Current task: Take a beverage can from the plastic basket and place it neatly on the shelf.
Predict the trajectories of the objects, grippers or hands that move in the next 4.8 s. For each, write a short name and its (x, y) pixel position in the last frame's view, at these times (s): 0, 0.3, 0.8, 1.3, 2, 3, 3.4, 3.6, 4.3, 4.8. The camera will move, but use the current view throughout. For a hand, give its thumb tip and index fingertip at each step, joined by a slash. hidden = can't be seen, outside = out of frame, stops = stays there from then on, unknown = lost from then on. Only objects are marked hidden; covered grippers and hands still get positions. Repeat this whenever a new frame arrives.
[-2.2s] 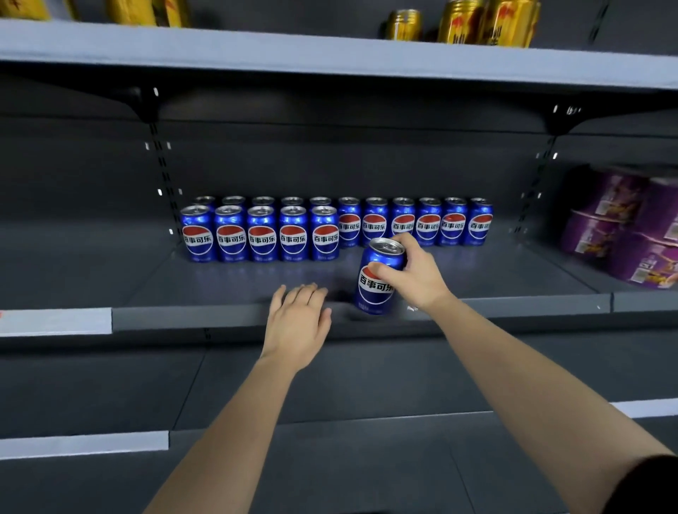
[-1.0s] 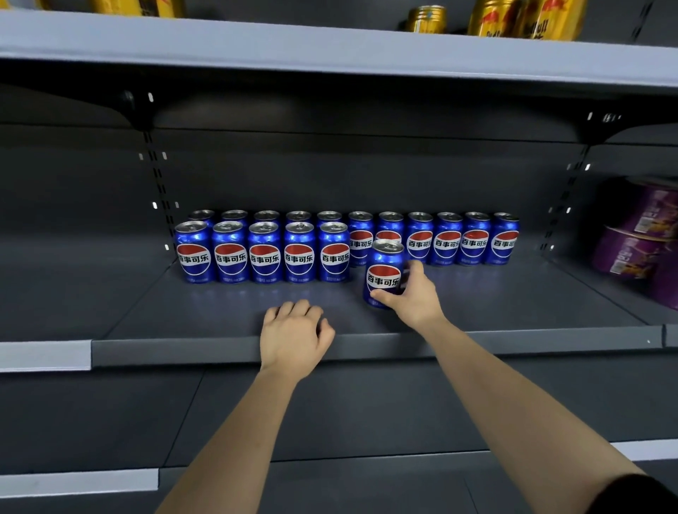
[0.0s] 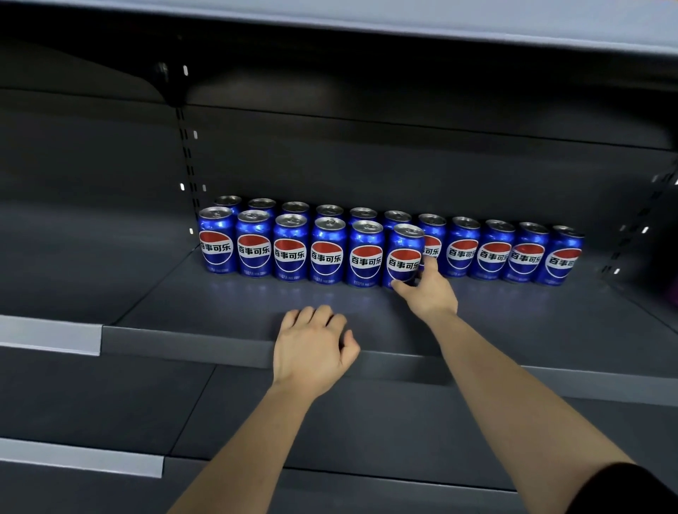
left hand: (345, 332)/(337, 331) (344, 333)/(337, 333) (349, 331)/(341, 332) (335, 420)/(332, 383) outside outside outside outside outside outside
right hand: (392, 283)/(419, 258) (393, 282)/(423, 258) (397, 319)/(418, 285) (432, 418)/(435, 376) outside outside outside outside outside outside

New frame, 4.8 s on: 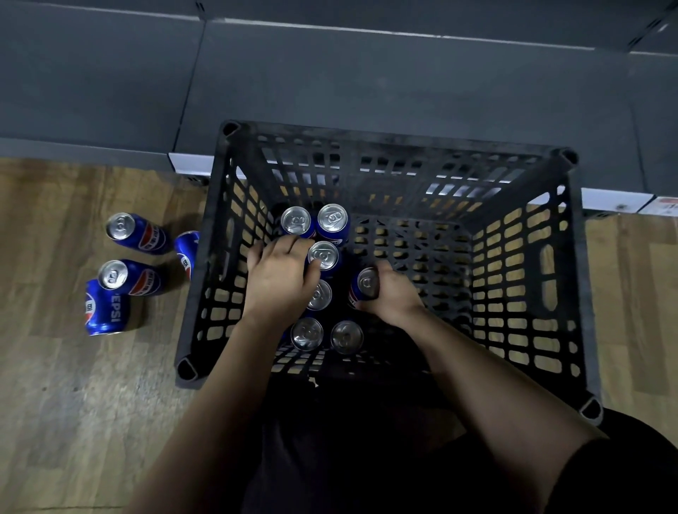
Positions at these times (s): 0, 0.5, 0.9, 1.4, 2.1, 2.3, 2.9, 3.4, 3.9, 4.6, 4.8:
blue Pepsi can: (364, 286) (422, 255) hidden hidden hidden hidden hidden hidden hidden hidden hidden
left hand: (315, 260)/(308, 247) (317, 244)/(308, 229) unknown
right hand: (353, 306)/(374, 270) (389, 287)/(419, 247) (614, 112)/outside unknown

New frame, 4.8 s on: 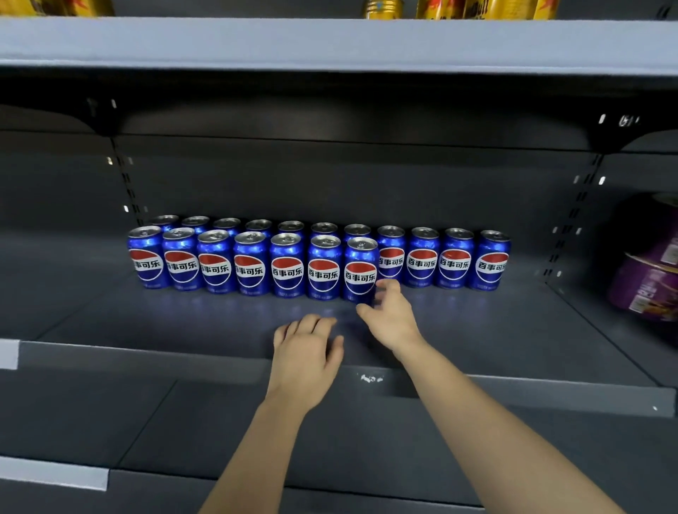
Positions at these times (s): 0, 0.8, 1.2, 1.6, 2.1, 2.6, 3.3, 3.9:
left hand: (336, 337)/(332, 325) (212, 508)/(221, 479) outside outside outside outside outside outside
right hand: (361, 308)/(376, 286) (299, 499)/(304, 464) outside outside outside outside outside outside

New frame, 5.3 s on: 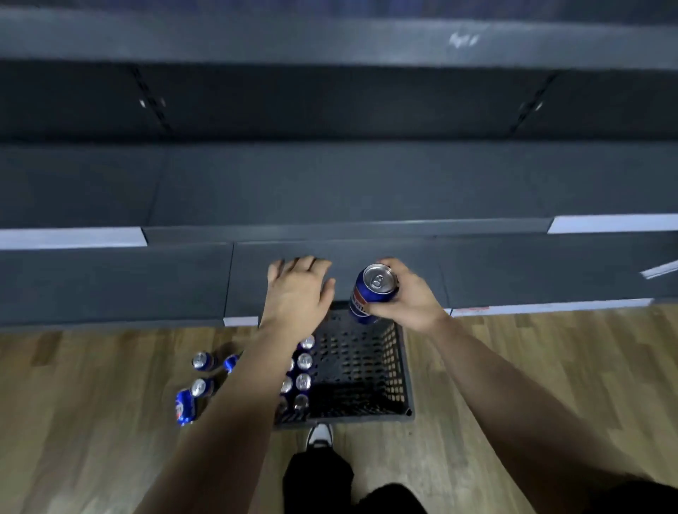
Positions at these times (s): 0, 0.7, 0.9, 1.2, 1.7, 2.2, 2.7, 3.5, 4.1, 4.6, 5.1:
blue Pepsi can: (372, 293) (491, 74) outside outside outside outside outside outside outside stops
left hand: (327, 279)/(323, 268) (396, 81)/(396, 53) (425, 38)/(425, 7) outside outside outside outside/(429, 1) outside outside (382, 5)/(371, 1) (280, 196)/(281, 184)
right hand: (362, 309)/(372, 270) (469, 89)/(504, 31) outside outside outside outside outside outside outside outside (344, 195)/(341, 181)

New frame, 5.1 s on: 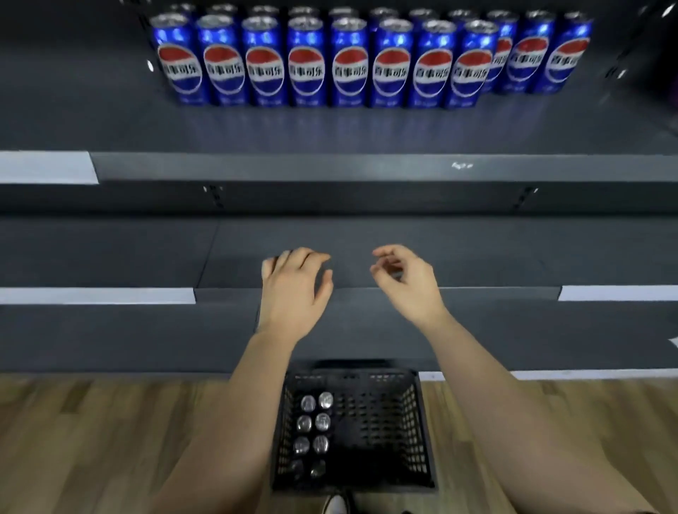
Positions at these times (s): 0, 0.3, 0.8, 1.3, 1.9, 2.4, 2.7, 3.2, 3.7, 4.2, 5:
blue Pepsi can: (325, 402) (325, 402) (325, 402) (325, 402) (326, 407) (326, 406) (325, 404) (326, 404) (339, 403) (357, 349) (504, 168)
left hand: (325, 271)/(324, 260) (310, 346)/(308, 336) (312, 403)/(309, 398) (317, 414)/(314, 407) (316, 414)/(313, 406) (318, 412)/(314, 404) (319, 415)/(316, 407) (319, 415)/(316, 409) (324, 414)/(320, 408) (334, 361)/(330, 355) (433, 188)/(433, 171)
right hand: (375, 270)/(372, 259) (362, 350)/(362, 336) (352, 413)/(355, 397) (340, 415)/(345, 401) (325, 414)/(332, 398) (317, 414)/(326, 395) (319, 413)/(328, 393) (320, 411)/(327, 395) (333, 402)/(341, 392) (349, 348)/(356, 335) (497, 157)/(491, 151)

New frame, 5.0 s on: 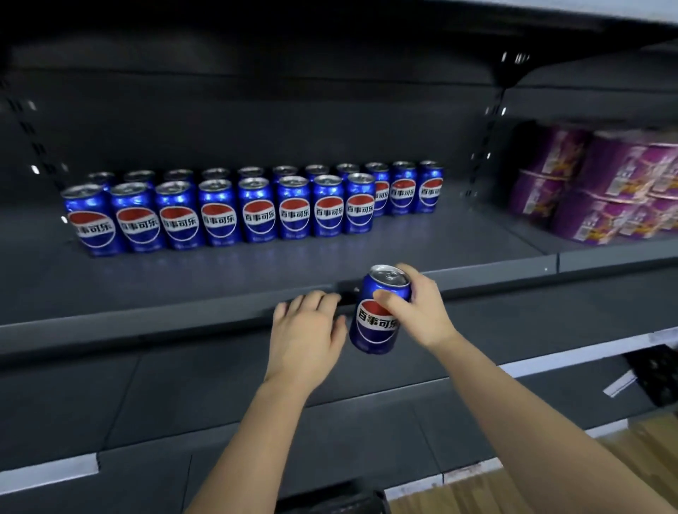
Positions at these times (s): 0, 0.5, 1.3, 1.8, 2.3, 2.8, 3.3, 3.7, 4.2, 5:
blue Pepsi can: (379, 309) (423, 223) (402, 215) (389, 205) (387, 203) (390, 207) (390, 207) (390, 207) (390, 207) hidden
left hand: (335, 319)/(334, 303) (381, 259)/(373, 245) (394, 246)/(372, 240) (377, 244)/(364, 244) (383, 239)/(367, 247) (347, 258)/(338, 248) (249, 328)/(247, 313) (221, 403)/(221, 383) outside/(231, 503) outside
right hand: (376, 295)/(376, 285) (419, 202)/(421, 195) (394, 232)/(412, 200) (385, 223)/(399, 203) (388, 222)/(401, 198) (385, 231)/(403, 207) (308, 283)/(335, 247) (280, 386)/(291, 351) (309, 506)/(311, 471) outside

